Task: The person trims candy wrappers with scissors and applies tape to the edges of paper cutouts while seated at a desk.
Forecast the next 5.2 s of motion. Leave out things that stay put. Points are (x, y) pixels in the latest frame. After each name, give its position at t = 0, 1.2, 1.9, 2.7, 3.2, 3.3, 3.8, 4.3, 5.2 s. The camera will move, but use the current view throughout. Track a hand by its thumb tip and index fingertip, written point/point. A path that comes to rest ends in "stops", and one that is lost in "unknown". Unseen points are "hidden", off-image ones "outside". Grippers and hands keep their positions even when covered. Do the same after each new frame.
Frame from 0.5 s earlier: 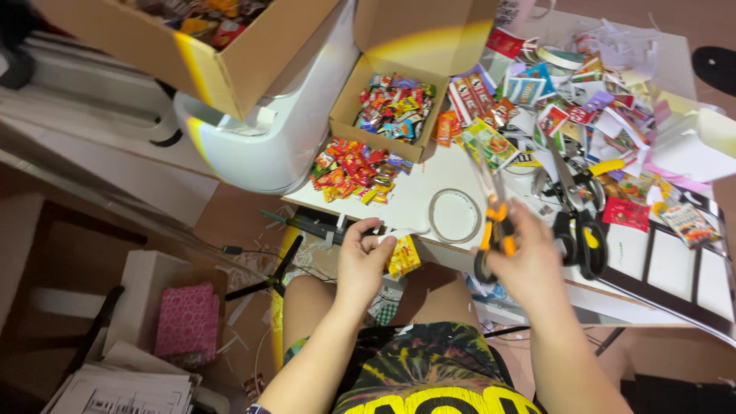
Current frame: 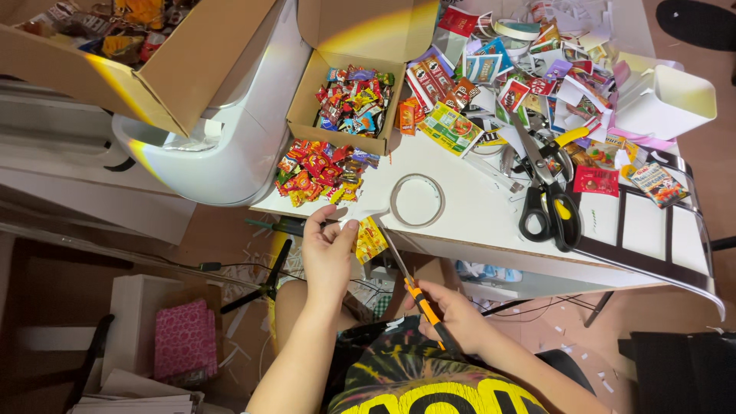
orange and black scissors: (412, 285) (401, 271) (409, 220) (349, 222) (353, 302) (352, 302) (351, 305) (354, 302) (344, 315)
yellow wrapper cutout with white back: (368, 239) (376, 252) (344, 265) (310, 280) (299, 269) (298, 271) (296, 274) (297, 274) (293, 289)
left hand: (351, 223)/(336, 210) (363, 235)/(349, 221) (371, 291)/(371, 292) (316, 278)/(304, 272) (303, 265)/(293, 270) (303, 266)/(292, 271) (301, 269)/(291, 274) (304, 269)/(293, 273) (291, 279)/(297, 281)
right hand: (421, 328)/(408, 308) (400, 308)/(393, 288) (382, 264)/(389, 217) (349, 283)/(337, 217) (355, 344)/(335, 304) (356, 343)/(334, 304) (357, 344)/(332, 308) (360, 337)/(338, 307) (376, 362)/(334, 329)

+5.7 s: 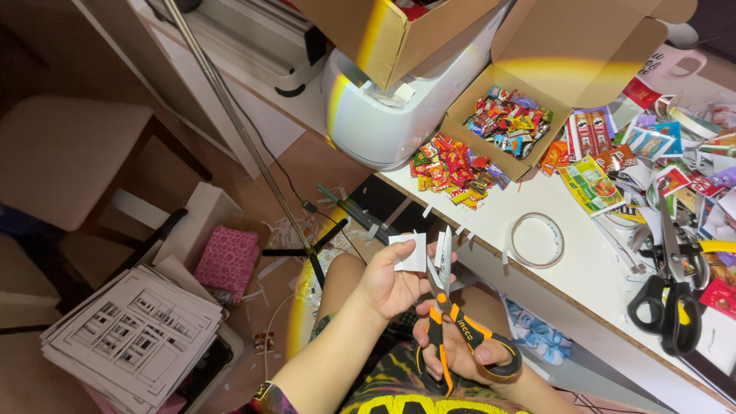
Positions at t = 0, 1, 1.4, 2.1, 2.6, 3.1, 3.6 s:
orange and black scissors: (443, 301) (479, 278) (476, 271) (556, 227) (568, 226) (579, 218) (591, 225)
yellow wrapper cutout with white back: (408, 252) (418, 223) (416, 231) (430, 255) (486, 266) (549, 244) (544, 250)
left hand: (415, 244)/(439, 242) (420, 216)/(437, 218) (418, 225)/(434, 228) (428, 257)/(424, 247) (471, 260)/(471, 249) (539, 266)/(543, 249) (539, 267)/(549, 248)
right hand: (477, 355)/(420, 310) (493, 305)/(456, 282) (488, 303)/(456, 282) (536, 257)/(564, 219) (568, 265)/(583, 223) (568, 253)/(583, 229) (646, 285)/(650, 273)

